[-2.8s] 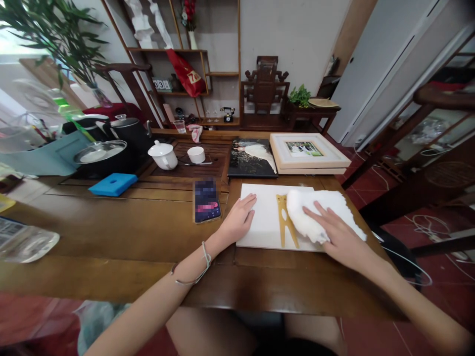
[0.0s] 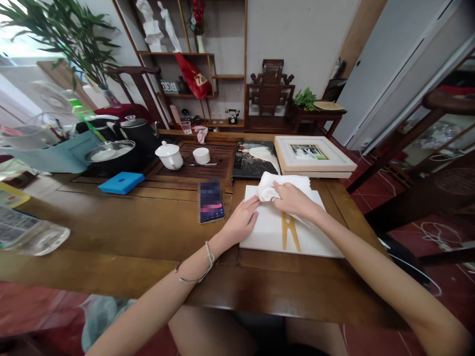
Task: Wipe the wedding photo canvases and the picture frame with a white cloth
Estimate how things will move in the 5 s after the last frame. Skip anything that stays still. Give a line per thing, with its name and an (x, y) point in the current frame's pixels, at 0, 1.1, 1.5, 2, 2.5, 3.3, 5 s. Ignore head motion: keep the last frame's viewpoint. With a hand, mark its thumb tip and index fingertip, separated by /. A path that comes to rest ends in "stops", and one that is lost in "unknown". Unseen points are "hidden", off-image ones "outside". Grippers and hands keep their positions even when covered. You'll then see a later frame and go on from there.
white cloth: (284, 187) (285, 188) (292, 242) (295, 200) (309, 222) (332, 219) (398, 221)
white wedding photo canvas: (289, 220) (289, 220) (289, 220) (289, 220) (289, 220) (289, 220) (325, 179)
left hand: (258, 213)/(265, 201) (259, 213)/(264, 200) (257, 207)/(262, 200) (259, 215)/(263, 202) (260, 215)/(263, 203) (251, 210)/(253, 199) (273, 217)/(259, 199)
right hand: (276, 197)/(272, 195) (276, 201)/(269, 190) (270, 274)/(260, 237) (289, 223)/(273, 199) (313, 251)/(284, 219) (325, 242)/(307, 214) (346, 215)/(353, 214)

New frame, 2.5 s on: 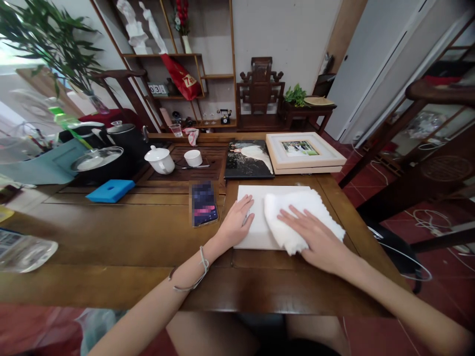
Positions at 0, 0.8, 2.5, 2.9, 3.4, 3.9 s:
white cloth: (301, 219) (323, 214) (383, 212) (355, 235) (353, 237) (333, 231)
white wedding photo canvas: (276, 218) (276, 218) (311, 175) (299, 189) (284, 200) (222, 189)
left hand: (254, 215)/(257, 201) (244, 210)/(246, 199) (264, 216)/(250, 198) (282, 237)/(273, 226) (256, 230)/(244, 213) (202, 230)/(185, 213)
right hand: (307, 247)/(277, 217) (318, 237)/(300, 210) (335, 209)/(342, 207) (332, 201)/(330, 193) (341, 210)/(336, 198) (317, 253)/(298, 222)

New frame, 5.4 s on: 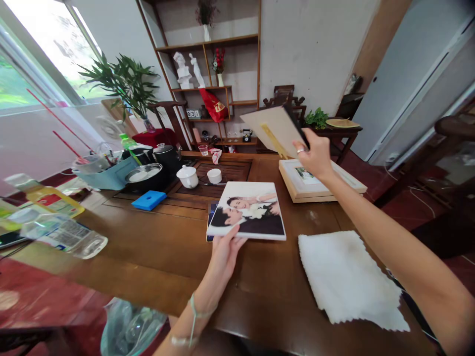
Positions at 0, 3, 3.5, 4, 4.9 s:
white cloth: (347, 275) (389, 256) (372, 285) (368, 278) (361, 259)
white wedding photo canvas: (249, 209) (267, 181) stops
dark wedding photo canvas: (276, 132) hidden hidden (286, 253) (292, 244)
right hand: (295, 141)/(293, 133) (394, 272)/(392, 249) (387, 266)/(371, 279) (385, 266)/(367, 275) (375, 256)/(368, 247)

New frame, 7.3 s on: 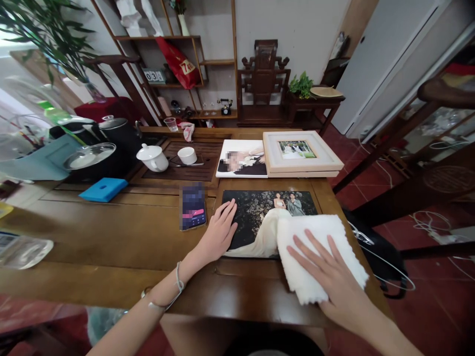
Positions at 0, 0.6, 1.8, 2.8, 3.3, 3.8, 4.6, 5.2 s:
white cloth: (319, 253) (307, 214) (314, 203) (284, 227) (306, 203) (291, 234) (283, 210) (279, 197)
right hand: (328, 290)/(290, 247) (308, 242)/(281, 211) (312, 224)/(292, 197) (283, 256)/(256, 224) (303, 225)/(282, 199) (290, 259)/(266, 229) (276, 238)/(260, 211) (272, 220)/(258, 197)

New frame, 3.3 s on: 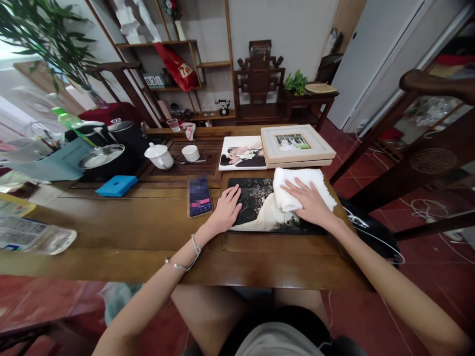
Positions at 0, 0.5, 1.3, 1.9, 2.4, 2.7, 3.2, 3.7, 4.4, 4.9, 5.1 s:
white cloth: (302, 189) (289, 216) (281, 196) (277, 185) (272, 191) (263, 220) (267, 210) (252, 174) (269, 204) (268, 221) (273, 195)
left hand: (241, 204)/(244, 190) (239, 202)/(243, 189) (239, 197)/(242, 184) stops
right hand: (300, 209)/(281, 187) (289, 238)/(266, 212) (276, 221)/(260, 198) (272, 205)/(258, 186) (261, 209)/(252, 185) (246, 246)/(237, 214) (252, 231)/(242, 210) (239, 180)/(235, 176) (260, 230)/(245, 202) (261, 253)/(241, 220) (269, 218)/(251, 193)

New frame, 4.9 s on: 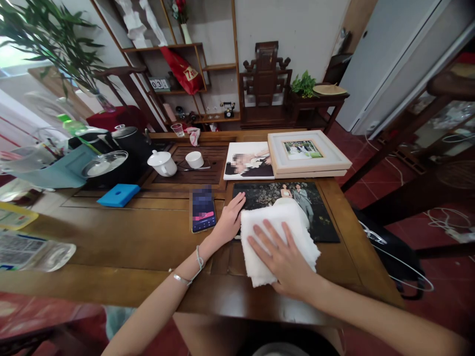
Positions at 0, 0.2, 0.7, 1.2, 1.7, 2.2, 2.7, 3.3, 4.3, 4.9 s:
white cloth: (278, 240) (283, 209) (293, 244) (302, 211) (281, 196) (308, 209) (327, 220) (316, 225) (279, 222) (279, 224)
right hand: (270, 276)/(248, 238) (278, 235)/(259, 207) (293, 278)/(263, 241) (299, 237)/(276, 208) (277, 218)/(259, 195) (297, 231)/(281, 203) (312, 241)/(300, 209) (306, 250)/(291, 216) (261, 247)/(255, 216) (266, 251)/(252, 220)

